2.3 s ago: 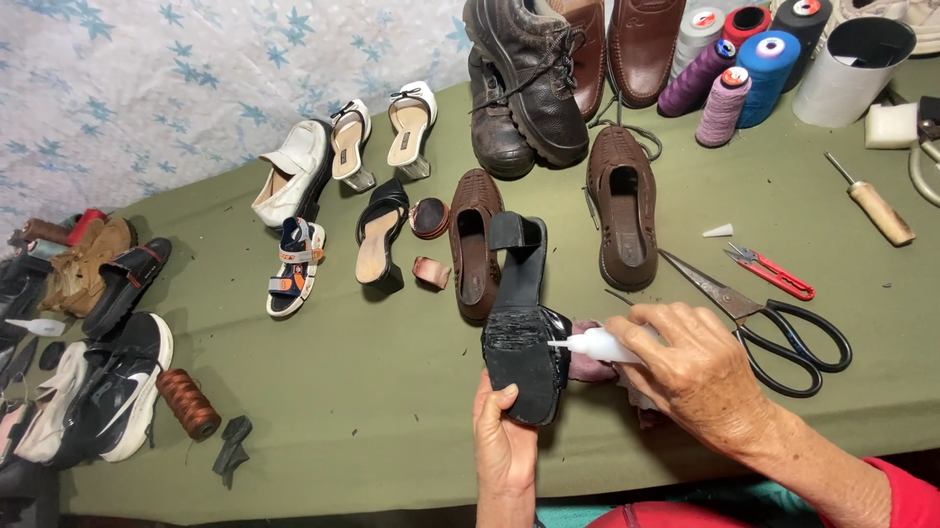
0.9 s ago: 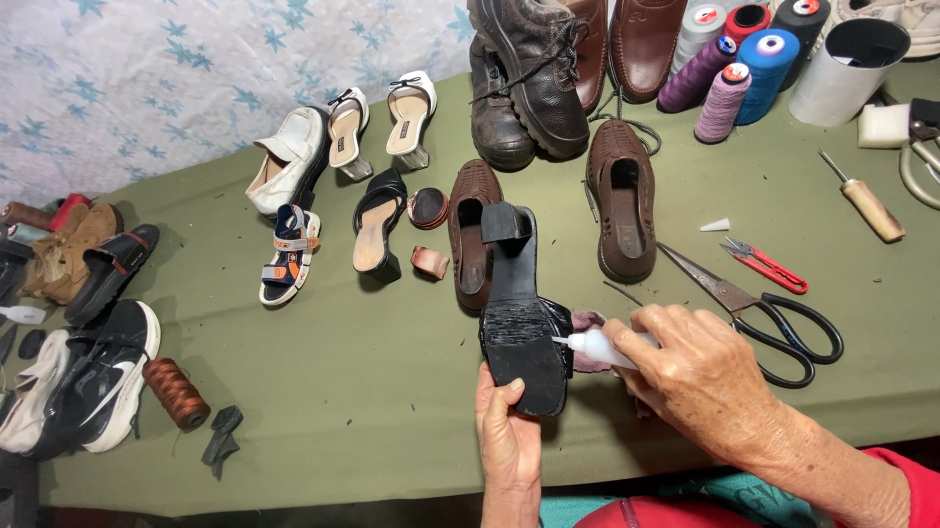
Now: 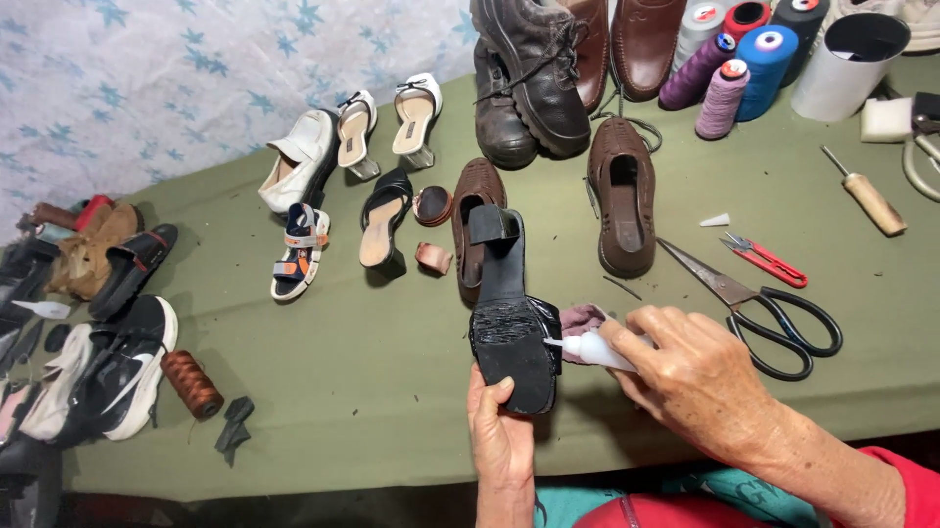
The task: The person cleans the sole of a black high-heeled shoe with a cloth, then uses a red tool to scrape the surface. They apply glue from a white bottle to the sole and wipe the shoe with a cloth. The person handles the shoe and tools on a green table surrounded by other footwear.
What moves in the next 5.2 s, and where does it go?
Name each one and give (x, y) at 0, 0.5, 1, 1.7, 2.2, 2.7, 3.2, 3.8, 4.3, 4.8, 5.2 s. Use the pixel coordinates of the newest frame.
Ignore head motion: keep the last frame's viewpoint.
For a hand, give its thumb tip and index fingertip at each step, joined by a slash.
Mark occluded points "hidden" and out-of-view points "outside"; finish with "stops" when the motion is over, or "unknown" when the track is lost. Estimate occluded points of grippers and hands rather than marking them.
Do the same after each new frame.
black high-heeled mule with wide glossy strap: (508, 314) (511, 316) (509, 314) (516, 307) (513, 303) (517, 302) (520, 302) (524, 301) (524, 309) (523, 310) (527, 318)
white glue bottle: (598, 348) (605, 361) (596, 356) (597, 343) (599, 367) (596, 373) (597, 387) (612, 373) (757, 149) (752, 131) (753, 124)
left hand: (511, 382)/(491, 344) (509, 384)/(493, 352) (511, 384)/(493, 345) (515, 374)/(499, 337) (512, 370)/(498, 335) (514, 368)/(500, 334) (515, 367)/(504, 334) (517, 368)/(507, 334) (515, 371)/(504, 338) (517, 371)/(505, 342) (517, 380)/(506, 354)
right hand: (627, 356)/(609, 326) (624, 364)/(614, 341) (622, 363)/(608, 338) (629, 355)/(612, 323) (626, 376)/(613, 348) (624, 385)/(609, 351) (624, 403)/(609, 369) (626, 396)/(621, 360) (747, 168)/(768, 144) (739, 148)/(767, 129) (683, 249)/(677, 234)

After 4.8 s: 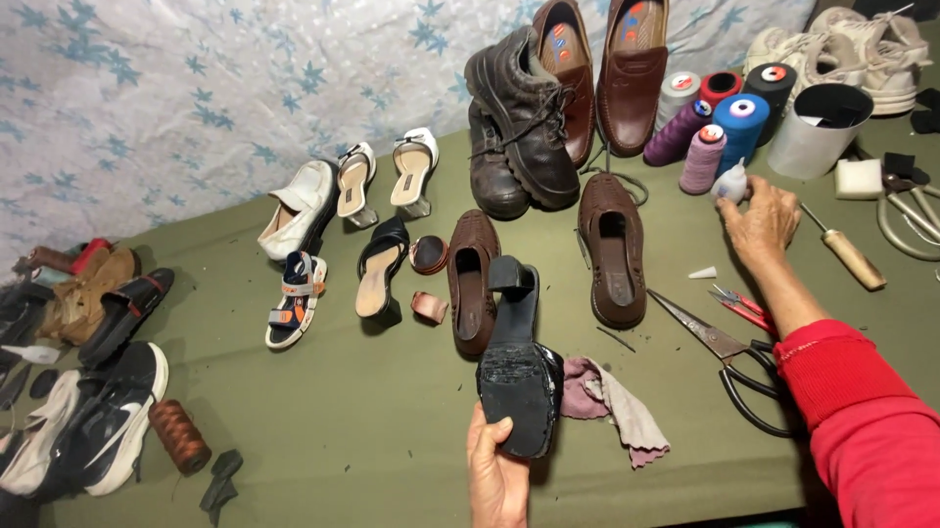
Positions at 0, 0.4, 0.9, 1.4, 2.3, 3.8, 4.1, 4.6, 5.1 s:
black high-heeled mule with wide glossy strap: (515, 359) (519, 368) (504, 370) (526, 354) (535, 364) (528, 371) (527, 370) (536, 375) (537, 375)
pink and grey cloth: (613, 405) (613, 405) (613, 405) (613, 405) (613, 405) (613, 405) (582, 390) (634, 335) (576, 324)
left hand: (510, 422)/(499, 392) (510, 433)/(499, 405) (500, 438)/(485, 411) (521, 416)/(508, 397) (535, 417)/(524, 395) (504, 431)/(491, 404) (503, 417)/(490, 404) (511, 425)/(511, 414) (511, 425)/(515, 410)
right hand: (720, 199)/(744, 182) (670, 299)/(664, 284) (612, 403)/(620, 388) (641, 384)/(641, 378) (573, 395)/(565, 395) (686, 324)/(684, 300) (611, 402)/(600, 375) (654, 323)/(657, 298) (589, 336)/(578, 315)

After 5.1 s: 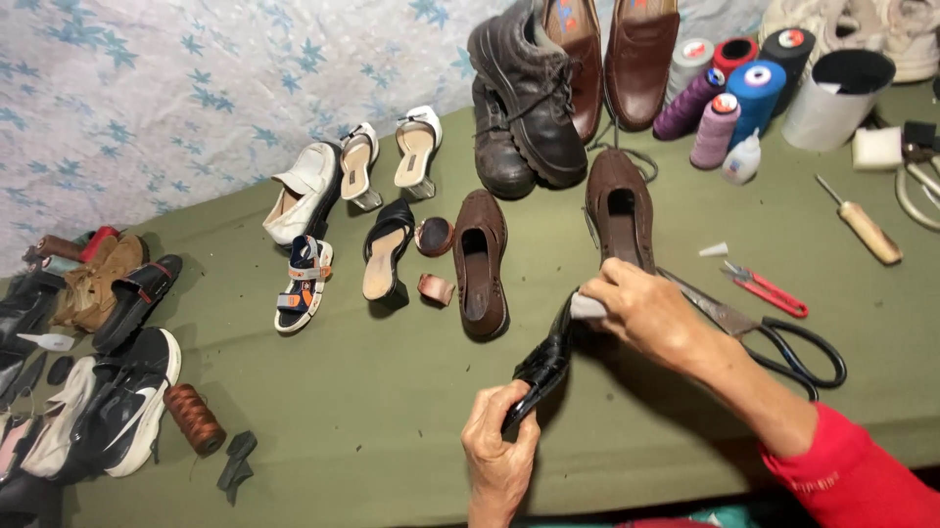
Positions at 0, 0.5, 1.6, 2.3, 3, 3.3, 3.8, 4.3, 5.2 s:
black high-heeled mule with wide glossy strap: (549, 358) (544, 364) (582, 355) (597, 370) (601, 375) (587, 371) (581, 354) (573, 350) (586, 360)
pink and grey cloth: (590, 307) (561, 349) (628, 293) (619, 290) (551, 378) (646, 364) (664, 362) (622, 329) (666, 323)
left hand: (524, 408)/(528, 393) (526, 407)/(528, 387) (542, 419)/(563, 414) (582, 439)/(579, 444) (589, 442)/(588, 443) (577, 428)/(577, 432) (545, 409)/(554, 388) (528, 403)/(544, 377) (547, 414)/(555, 406)
right hand: (602, 319)/(590, 298) (597, 361)/(569, 362) (645, 298)/(622, 290) (630, 295)/(615, 286) (552, 375)/(553, 380) (668, 376)/(634, 357) (689, 375)/(654, 348) (649, 330)/(623, 324) (680, 339)/(659, 316)

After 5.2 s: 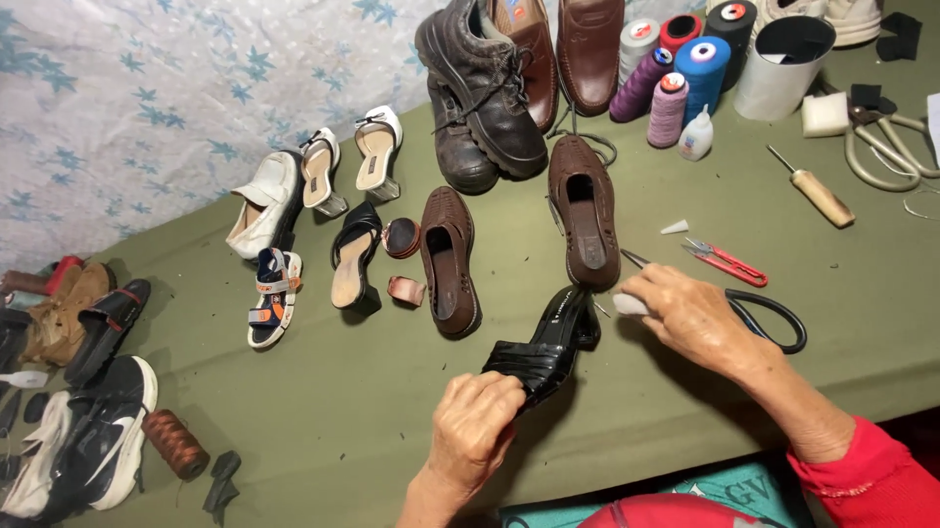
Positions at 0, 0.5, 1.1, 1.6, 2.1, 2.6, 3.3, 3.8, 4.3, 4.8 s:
black high-heeled mule with wide glossy strap: (545, 351) (536, 359) (524, 359) (515, 373) (504, 373) (508, 374) (521, 367) (518, 369) (488, 377) (533, 359)
pink and grey cloth: (630, 304) (615, 311) (628, 352) (636, 398) (636, 398) (636, 398) (637, 362) (572, 329) (463, 341) (490, 344)
left hand: (509, 408)/(518, 398) (493, 425)/(498, 423) (477, 402)/(483, 411) (474, 409)/(482, 417) (458, 394)/(465, 404) (466, 427)/(469, 402) (506, 394)/(469, 395) (543, 389)/(526, 361) (542, 391)/(528, 373) (530, 384)/(520, 365)
right hand: (644, 318)/(623, 298) (619, 319)/(617, 301) (623, 378)/(612, 321) (564, 352)/(552, 339) (561, 365)/(547, 348) (565, 367)/(549, 347) (631, 392)/(614, 381) (579, 303)/(563, 281) (477, 345)/(456, 338) (447, 372)/(437, 371)

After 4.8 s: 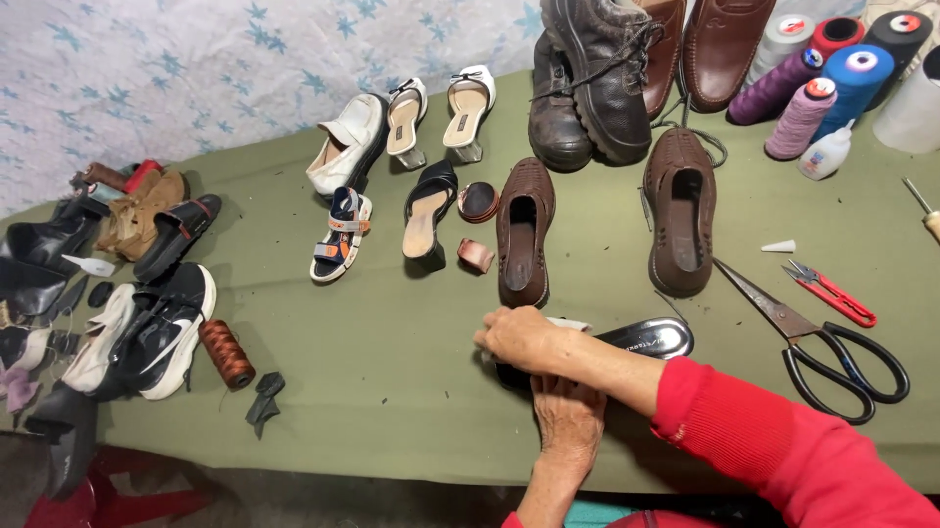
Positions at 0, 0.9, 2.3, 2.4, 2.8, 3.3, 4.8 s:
black high-heeled mule with wide glossy strap: (602, 349) (602, 353) (586, 347) (598, 336) (638, 293) (636, 288) (650, 278)
pink and grey cloth: (566, 324) (751, 303) outside outside outside outside (747, 298)
left hand: (594, 374)/(587, 352) (615, 391)/(607, 330) (504, 342)/(498, 340) (513, 322)/(506, 320) (569, 227)/(566, 225) (589, 213)/(586, 210) (669, 318)/(667, 302)
right hand: (499, 345)/(488, 342) (706, 296)/(677, 293) (652, 376)/(643, 308) (659, 377)/(661, 302) (700, 309)/(714, 263) (691, 285)/(691, 268) (691, 305)/(681, 298)

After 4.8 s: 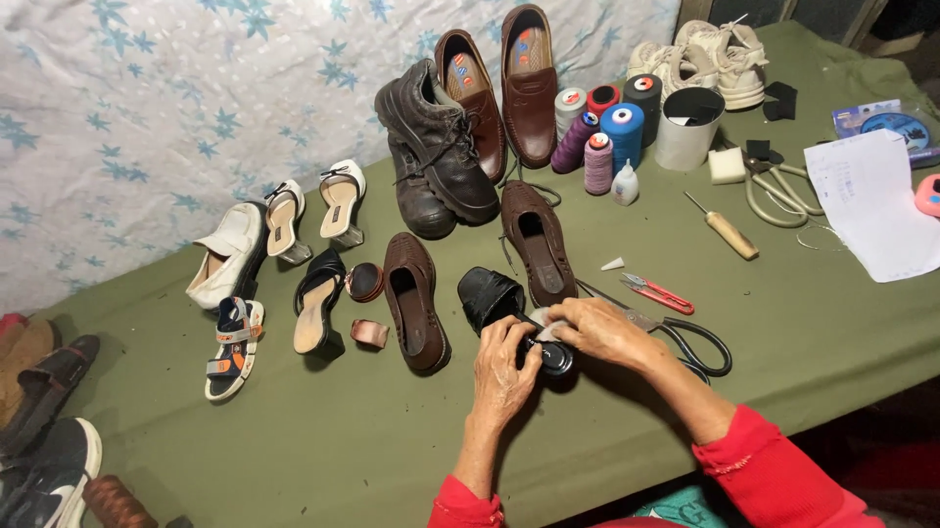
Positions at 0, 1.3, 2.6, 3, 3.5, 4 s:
pink and grey cloth: (546, 324) (594, 411) (529, 384) (563, 402) (548, 407) (548, 407)
left hand: (537, 347)/(533, 334) (545, 414)/(526, 377) (551, 397)/(553, 389) (566, 433)/(561, 394) (477, 359)/(469, 353) (481, 361)/(479, 353)
right hand: (554, 331)/(546, 326) (580, 422)/(592, 413) (568, 355)/(565, 348) (588, 361)/(591, 340) (563, 391)/(572, 355) (553, 359)/(558, 319)

